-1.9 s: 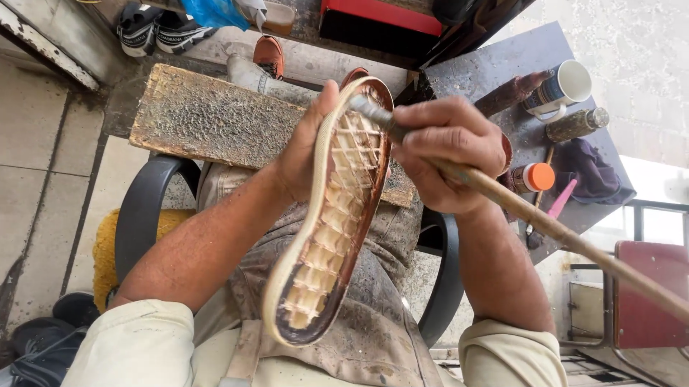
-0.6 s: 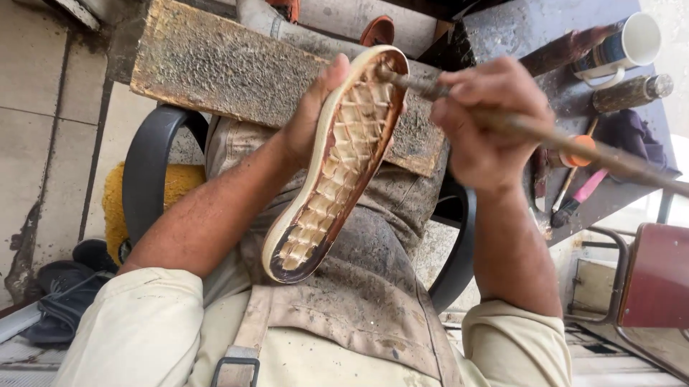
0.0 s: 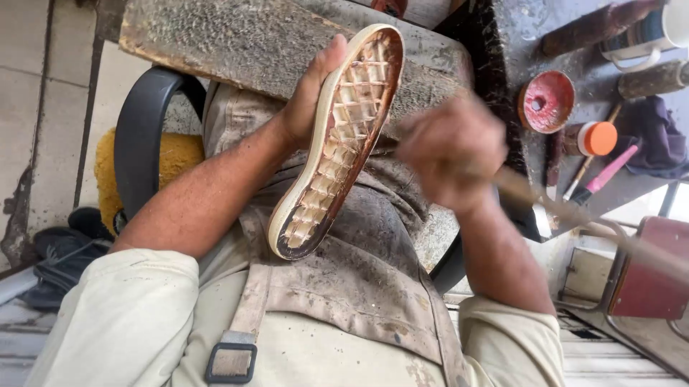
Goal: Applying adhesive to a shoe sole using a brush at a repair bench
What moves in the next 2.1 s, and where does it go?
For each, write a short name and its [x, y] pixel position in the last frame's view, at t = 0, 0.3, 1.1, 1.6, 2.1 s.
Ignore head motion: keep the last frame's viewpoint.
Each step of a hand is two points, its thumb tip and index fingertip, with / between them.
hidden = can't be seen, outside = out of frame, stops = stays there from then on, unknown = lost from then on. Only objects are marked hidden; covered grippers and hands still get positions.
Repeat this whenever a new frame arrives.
cream rubber shoe sole: [340, 142] [335, 140] [307, 144] outside [641, 57]
long wooden-handled glue brush: [538, 202] [474, 268] [582, 225] [653, 238] outside
left hand: [333, 43]/[390, 74] [329, 43]/[390, 64] [306, 171]/[336, 149] [421, 22]/[457, 6] [671, 144]/[675, 55]
right hand: [414, 143]/[415, 156] [370, 222]/[364, 225] [453, 181]/[463, 179] [526, 162]/[526, 158] [540, 208]/[580, 141]

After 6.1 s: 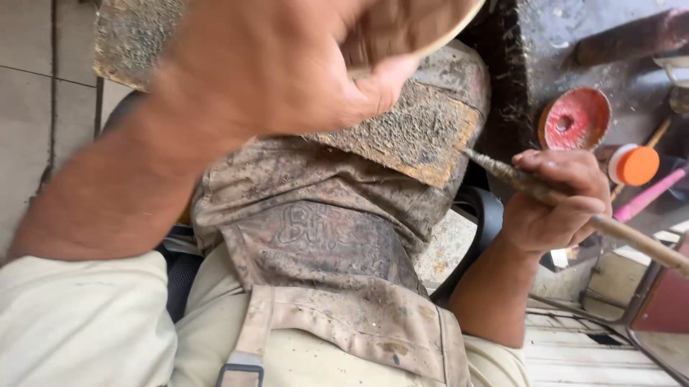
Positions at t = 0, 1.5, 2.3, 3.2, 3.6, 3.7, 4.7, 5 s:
cream rubber shoe sole: [409, 30] [324, 204] [342, 222] [339, 228] [335, 227] [339, 223] [334, 219] [350, 226]
long wooden-handled glue brush: [581, 213] outside [516, 283] [527, 348] [519, 334] [508, 350] [609, 360] outside
left hand: [405, 58]/[351, 39] [316, 142]/[379, 167] [352, 160]/[400, 194] [349, 172]/[398, 210] [346, 170]/[398, 206] [348, 168]/[397, 204] [341, 158]/[392, 184] [314, 211]/[386, 179]
right hand: [600, 212]/[546, 172] [630, 135]/[641, 145] [421, 245]/[439, 241] [434, 235]/[447, 234] [430, 227]/[439, 230] [413, 240]/[418, 248] [463, 267]/[455, 262] [618, 150]/[631, 144]

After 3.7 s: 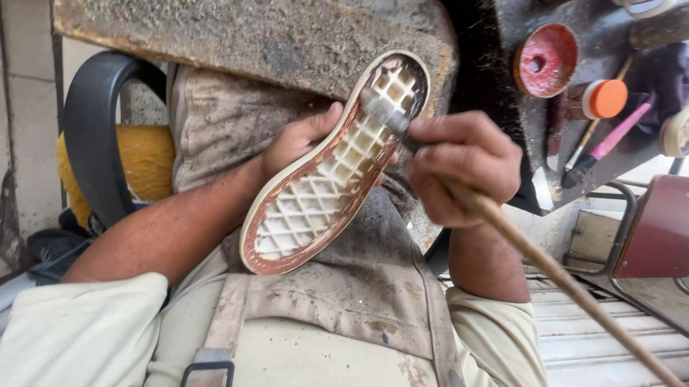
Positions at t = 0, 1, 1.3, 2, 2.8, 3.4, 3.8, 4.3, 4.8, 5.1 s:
cream rubber shoe sole: [335, 167] [329, 162] [349, 153] [349, 125] [370, 130] [368, 120] [354, 135] [362, 113] [360, 127] [360, 129]
long wooden-handled glue brush: [517, 239] [612, 230] outside [640, 127] [534, 210] [440, 275] [572, 138] [506, 250] [571, 169] [597, 113]
left hand: [340, 107]/[391, 141] [332, 95]/[384, 124] [313, 134]/[380, 105] [297, 80]/[389, 98] [312, 70]/[409, 105] [322, 61]/[413, 116] [311, 66]/[406, 139] [314, 49]/[420, 113] [310, 89]/[398, 137] [315, 82]/[399, 118]
right hand: [414, 153]/[419, 160] [466, 172]/[457, 173] [595, 70]/[606, 60] [603, 105]/[628, 96] [433, 165]/[443, 164] [376, 220]/[367, 225] [496, 92]/[512, 91] [401, 194]/[398, 191] [490, 107]/[500, 119] [521, 66]/[542, 75]

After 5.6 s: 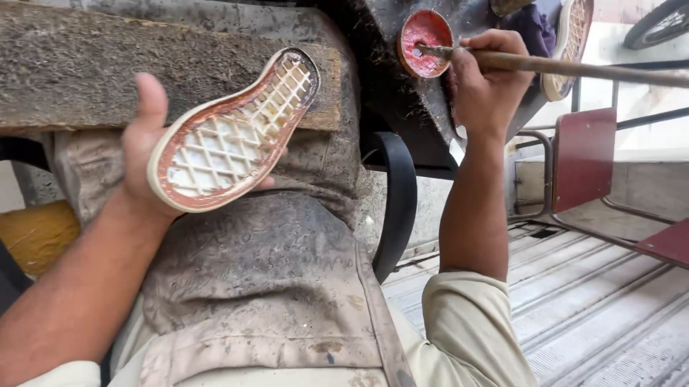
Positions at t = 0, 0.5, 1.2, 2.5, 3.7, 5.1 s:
cream rubber shoe sole: [235, 134] [221, 123] [220, 121] [224, 108] [211, 204] [223, 216]
long wooden-handled glue brush: [549, 66] [550, 73] [560, 58] [392, 167] [441, 231] [440, 200]
left hand: [141, 78]/[272, 105] [71, 94]/[220, 80] [73, 95]/[207, 80] [226, 177]/[155, 69] [74, 48]/[239, 83] [113, 89]/[242, 136]
right hand: [459, 50]/[472, 45] [450, 70]/[450, 60] [464, 62]/[458, 47] [266, 112]/[281, 113] [264, 147]/[283, 157] [307, 174]/[307, 195]

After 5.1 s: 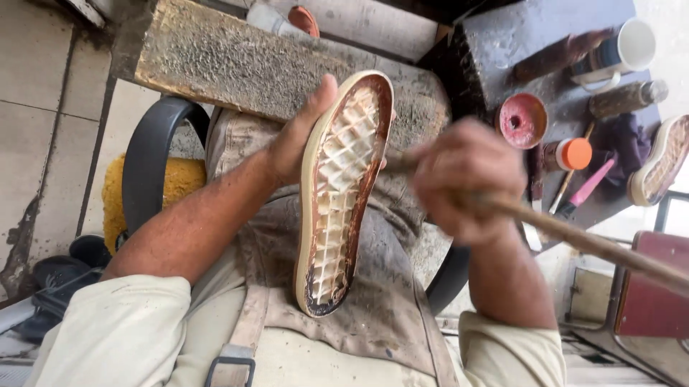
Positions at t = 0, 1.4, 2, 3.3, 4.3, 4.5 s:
cream rubber shoe sole: [344, 191] [363, 187] [362, 158] [378, 166] [370, 164] [376, 158]
long wooden-handled glue brush: [538, 220] [671, 155] [574, 117] [473, 247] [535, 227] [450, 286]
left hand: [323, 80]/[376, 139] [329, 203]/[380, 185] [323, 147]/[372, 137] [334, 136]/[399, 138] [307, 151]/[387, 131] [323, 139]/[393, 124]
right hand: [427, 175]/[423, 190] [577, 126]/[590, 123] [557, 107]/[561, 115] [411, 197]/[419, 202] [472, 139]/[485, 145] [397, 259]/[383, 255]

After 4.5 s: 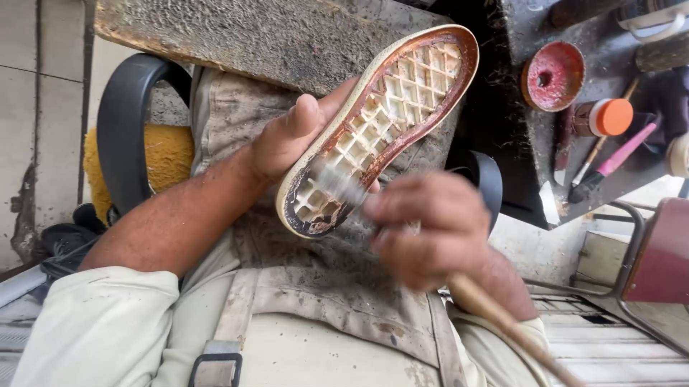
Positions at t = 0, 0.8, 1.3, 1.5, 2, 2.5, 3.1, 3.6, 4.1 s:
cream rubber shoe sole: [377, 127] [384, 123] [370, 115] [344, 117] [337, 82] [347, 75] [332, 62] [321, 130] [308, 142]
long wooden-handled glue brush: [458, 285] [607, 182] outside [652, 87] outside [485, 149] [514, 171] [632, 147] [614, 127]
left hand: [310, 105]/[399, 84] [317, 178]/[393, 90] [306, 60]/[384, 87] [280, 57]/[329, 90] [282, 148]/[277, 48] [326, 137]/[297, 42] [325, 122]/[326, 9] outside/[392, 0] outside
right hand: [396, 253]/[381, 244] [475, 108]/[489, 116] [577, 85]/[600, 81] [581, 76]/[594, 80] [658, 62]/[656, 78] [375, 116]/[389, 106] [380, 104]/[393, 97] [440, 95]/[430, 94] [443, 49]/[470, 36]

